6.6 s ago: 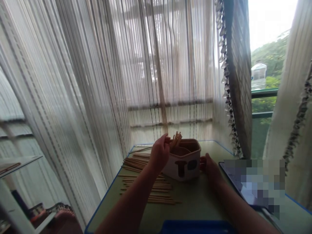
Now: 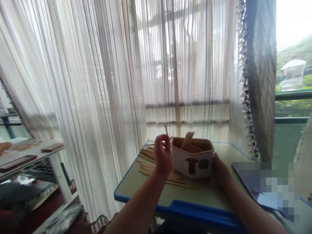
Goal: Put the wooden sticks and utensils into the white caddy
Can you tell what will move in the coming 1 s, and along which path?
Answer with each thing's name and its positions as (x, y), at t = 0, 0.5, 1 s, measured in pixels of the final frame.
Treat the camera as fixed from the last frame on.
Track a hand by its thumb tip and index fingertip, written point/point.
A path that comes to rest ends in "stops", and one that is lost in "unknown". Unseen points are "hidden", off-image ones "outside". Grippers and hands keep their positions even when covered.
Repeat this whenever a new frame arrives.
thin wooden stick: (167, 133) (165, 133) (181, 137)
left hand: (168, 139)/(168, 138) (167, 135)/(167, 134) (178, 143)/(179, 143)

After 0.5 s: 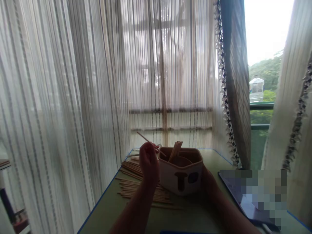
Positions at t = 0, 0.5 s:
thin wooden stick: (151, 144) (169, 146)
left hand: (153, 146)/(153, 145) (166, 153)/(167, 153)

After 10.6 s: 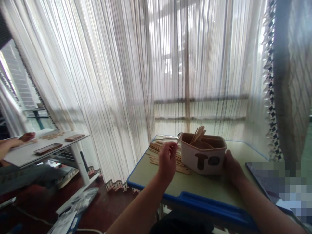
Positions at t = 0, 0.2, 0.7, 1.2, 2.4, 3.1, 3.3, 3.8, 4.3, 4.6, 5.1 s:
thin wooden stick: (177, 142) (174, 125) (193, 130) (194, 132) hidden hidden hidden hidden hidden hidden hidden
left hand: (175, 147)/(176, 147) (175, 128)/(175, 128) (190, 135)/(190, 134) (191, 137)/(192, 136) (180, 152)/(179, 146) (179, 173)/(177, 172) (176, 173)/(176, 170) (176, 176)/(173, 169) (179, 175)/(182, 176) (181, 174)/(182, 174) (184, 176)/(184, 177)
right hand: (226, 151)/(218, 159) (225, 150)/(216, 157) (228, 149)/(220, 157) (227, 149)/(218, 156) (223, 154)/(221, 164) (203, 176)/(202, 170) (205, 176)/(206, 171) (210, 174)/(211, 171) (214, 172)/(217, 174) (222, 167)/(221, 171) (214, 170)/(214, 173)

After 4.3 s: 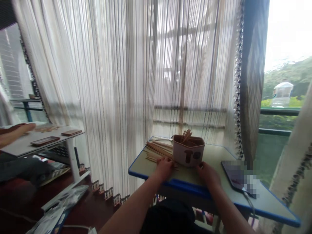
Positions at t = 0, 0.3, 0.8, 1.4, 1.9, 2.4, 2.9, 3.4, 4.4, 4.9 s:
thin wooden stick: hidden (158, 165) (163, 164) (172, 125) (180, 134) hidden hidden hidden hidden hidden
left hand: (172, 166)/(174, 167) (174, 166)/(174, 167) (175, 167)/(175, 168) (169, 121)/(169, 122) (179, 134)/(180, 134) (167, 159)/(167, 154) (165, 164)/(165, 162) (165, 164)/(165, 163) (167, 170)/(167, 167) (166, 161)/(166, 163)
right hand: (198, 165)/(200, 167) (204, 162)/(203, 165) (198, 164)/(198, 166) (196, 161)/(196, 164) (198, 159)/(199, 165) (199, 162)/(200, 166) (200, 163)/(201, 166) (202, 163)/(202, 167) stops

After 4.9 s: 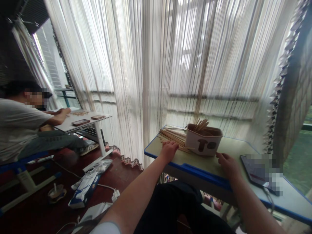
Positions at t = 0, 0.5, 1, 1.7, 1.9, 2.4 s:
thin wooden stick: (177, 149) (179, 108) (192, 115) (194, 121) hidden hidden
left hand: (178, 147)/(179, 149) (178, 115)/(178, 115) (190, 121)/(190, 121) (190, 125)/(192, 124) (192, 125)/(194, 125) (199, 131)/(200, 130)
right hand: (218, 153)/(217, 157) (213, 153)/(211, 157) stops

